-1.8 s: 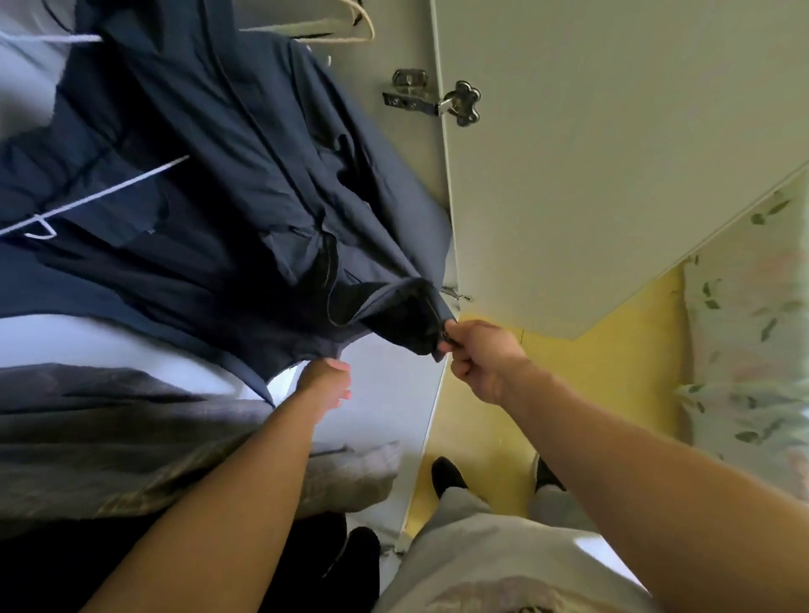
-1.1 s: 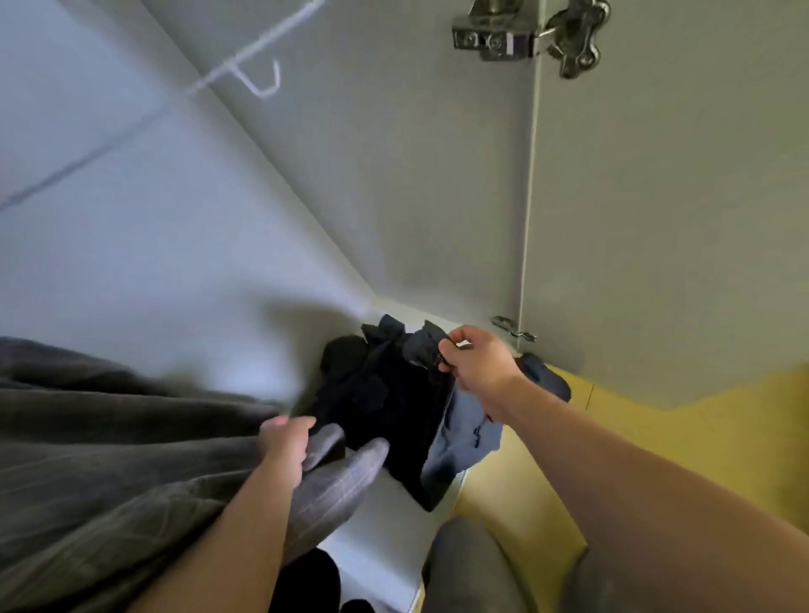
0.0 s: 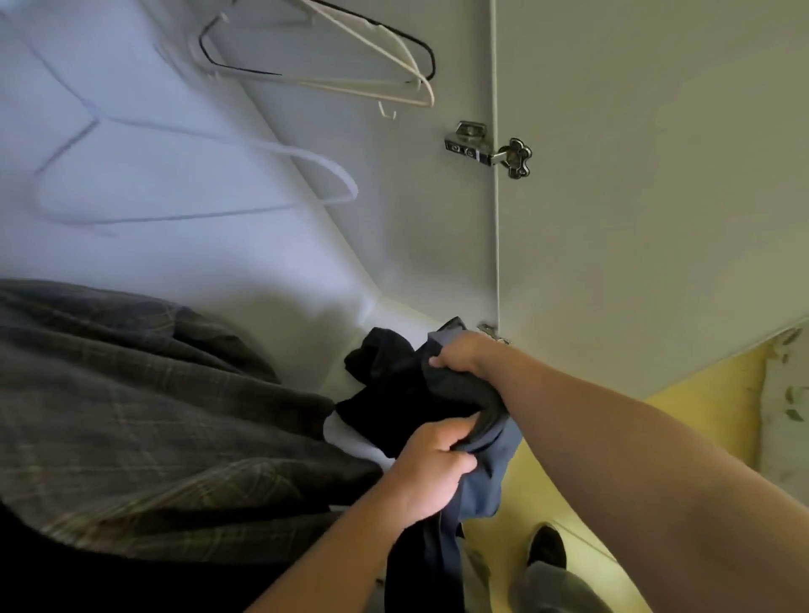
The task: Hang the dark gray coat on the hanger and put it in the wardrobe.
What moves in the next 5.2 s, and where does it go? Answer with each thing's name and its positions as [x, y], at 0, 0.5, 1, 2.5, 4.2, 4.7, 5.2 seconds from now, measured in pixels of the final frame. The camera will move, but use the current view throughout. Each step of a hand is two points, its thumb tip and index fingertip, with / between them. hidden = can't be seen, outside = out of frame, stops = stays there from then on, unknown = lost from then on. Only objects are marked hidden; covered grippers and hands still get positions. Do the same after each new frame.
dark gray coat: [436, 411] [483, 399] [472, 379] [311, 325] [286, 305] [235, 275] [219, 278]
white wire hanger: [139, 158] [139, 158] [139, 158] [139, 158] [68, 149] [77, 134] [75, 134]
left hand: [475, 463]/[496, 447] [419, 374]/[418, 370] [383, 313]/[367, 272] [174, 197]/[192, 223] [143, 252]/[135, 252] unknown
right hand: [433, 333]/[446, 342] [409, 333]/[418, 330] [528, 279]/[523, 286] [363, 180]/[356, 186] [174, 96]/[232, 136] [179, 89]/[242, 124] [180, 84]/[234, 106]

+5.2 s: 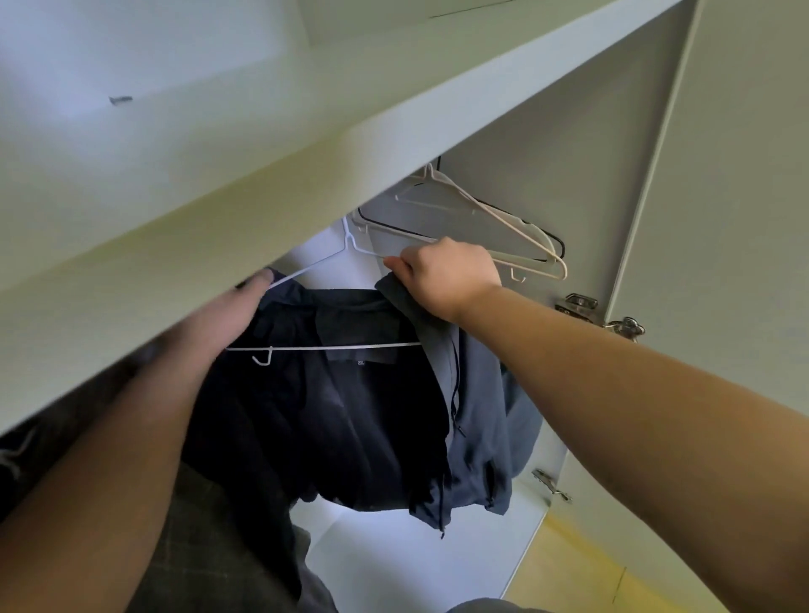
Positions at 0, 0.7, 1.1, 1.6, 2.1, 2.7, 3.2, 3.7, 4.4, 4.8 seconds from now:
dark gray coat: [373, 404] [419, 406] [401, 391] [399, 392] [405, 390] [419, 375] [408, 400] [391, 397] [382, 370] [369, 364]
white wire hanger: [344, 291] [361, 272] [363, 273] [362, 266] [367, 266] [360, 267] [347, 281] [341, 280] [341, 267] [341, 267]
left hand: [278, 262]/[270, 289] [354, 339]/[316, 320] [341, 366]/[333, 342] [350, 324]/[329, 338] [335, 264]/[311, 259] [280, 247]/[282, 268] [294, 247]/[287, 257] [287, 269]/[273, 246] [344, 372]/[307, 363] [405, 502]/[394, 507]
right hand: [390, 252]/[413, 266] [402, 277]/[415, 262] [422, 292]/[435, 289] [424, 293]/[441, 295] [450, 271]/[450, 288] [463, 219]/[468, 236] [431, 248]/[453, 267] [431, 246]/[442, 253] [516, 310]/[496, 334] [493, 446]/[492, 457]

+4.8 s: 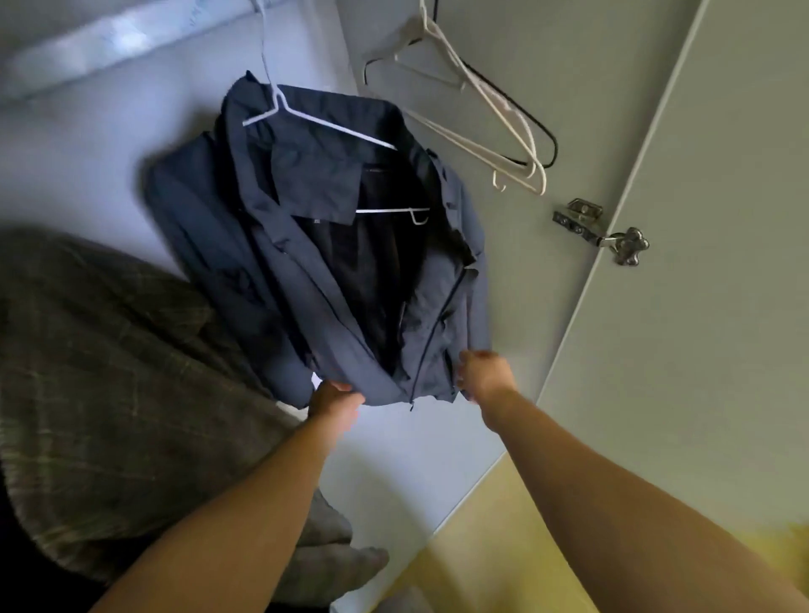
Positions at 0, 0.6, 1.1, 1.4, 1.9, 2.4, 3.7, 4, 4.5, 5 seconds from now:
dark gray coat: [341, 259] [381, 309] [398, 330] [400, 338] [408, 353] [404, 352] [399, 348] [399, 347] [392, 349] [393, 350]
left hand: [366, 398]/[355, 401] [404, 404]/[405, 407] [404, 415]/[404, 414] [408, 427]/[407, 425] [412, 432]/[414, 427] [405, 434]/[406, 434] [403, 431]/[400, 434] [404, 434]/[398, 424] [399, 434]/[399, 429] [397, 434]/[396, 432]
right hand: [460, 356]/[457, 365] [417, 425]/[425, 408] [415, 425]/[419, 426] [416, 441]/[417, 437] [416, 449]/[422, 453] [410, 442]/[416, 441] [406, 439]/[410, 441] [406, 442]/[412, 443] [411, 435]/[407, 443] [399, 446]/[410, 442]

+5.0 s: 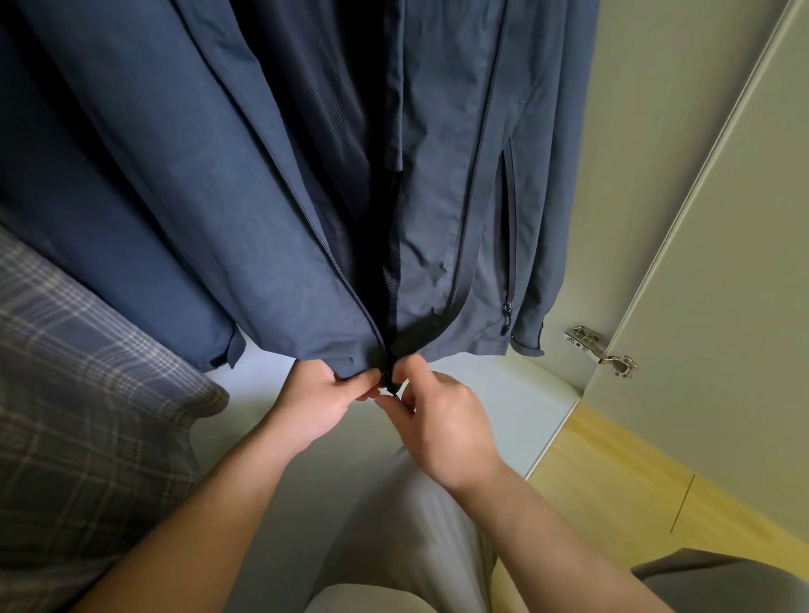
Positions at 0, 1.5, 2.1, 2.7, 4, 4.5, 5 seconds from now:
dark gray coat: [354, 177] [302, 125] [301, 99] [297, 77] outside outside outside
left hand: [375, 376]/[373, 371] [361, 333]/[323, 332] [359, 306]/[341, 327] [362, 267]/[344, 292] [324, 83]/[327, 156] outside/[312, 28] outside
right hand: [380, 395]/[403, 383] [394, 301]/[408, 307] [418, 290]/[408, 270] [412, 205]/[413, 198] [326, 41]/[358, 114] outside unknown

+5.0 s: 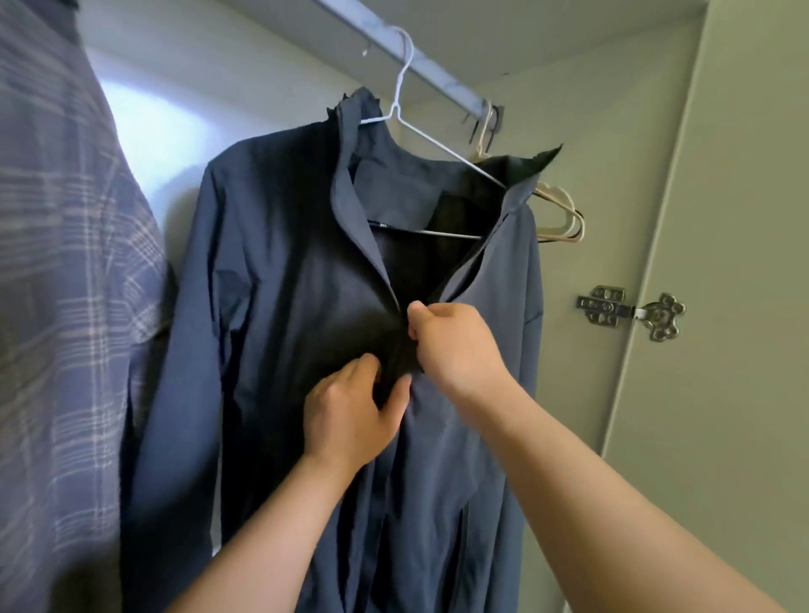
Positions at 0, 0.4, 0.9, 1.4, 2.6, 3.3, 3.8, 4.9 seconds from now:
dark gray coat: [360, 360] [366, 340] [375, 327] [376, 319] [386, 302] [384, 303] [378, 296] [377, 286]
left hand: [399, 374]/[373, 391] [404, 339]/[378, 358] [414, 296]/[393, 312] [419, 235]/[395, 250] [356, 160]/[350, 179] [264, 159]/[257, 136] [231, 174]/[244, 165] [267, 165]/[270, 147]
right hand: [419, 312]/[421, 344] [438, 231]/[431, 258] [458, 187]/[461, 190] [452, 178]/[448, 177] [523, 110]/[519, 149] [494, 181]/[477, 223] [484, 183]/[485, 199] [490, 184]/[497, 175]

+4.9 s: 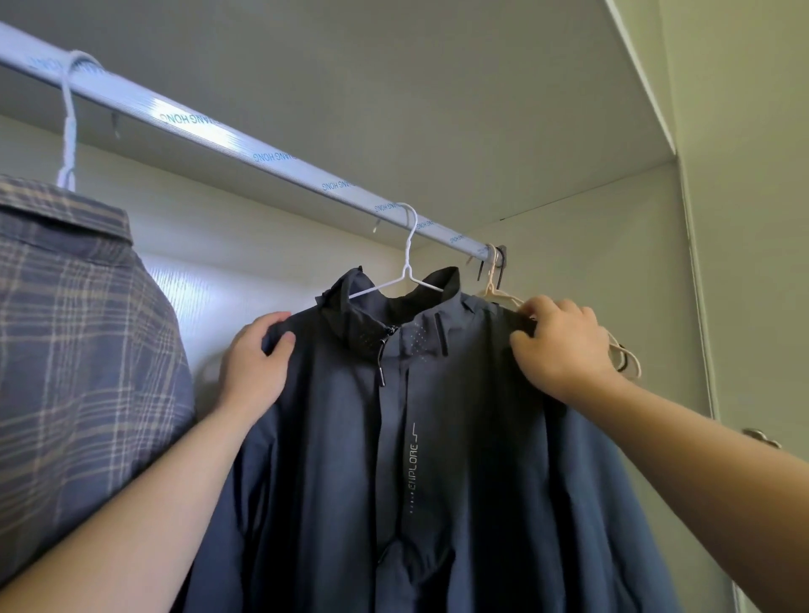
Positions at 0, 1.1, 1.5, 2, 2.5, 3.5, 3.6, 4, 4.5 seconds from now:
dark gray coat: [411, 455] [407, 460] [385, 458] [356, 453] [355, 434] [410, 450] [407, 448] [397, 431] [398, 424]
left hand: [287, 334]/[290, 317] [262, 326]/[264, 327] [275, 349]/[265, 323] [289, 366]/[265, 328] [258, 310]/[250, 331] [325, 268]/[326, 310] [339, 247]/[336, 289] [357, 286]/[354, 292] [323, 277]/[327, 293]
right hand: [520, 333]/[523, 320] [568, 330]/[549, 323] [346, 308]/[356, 282] [329, 298]/[347, 301] [332, 253]/[350, 274] [479, 270]/[489, 286] [484, 261]/[489, 293] [452, 289]/[462, 290] [463, 249]/[459, 240]

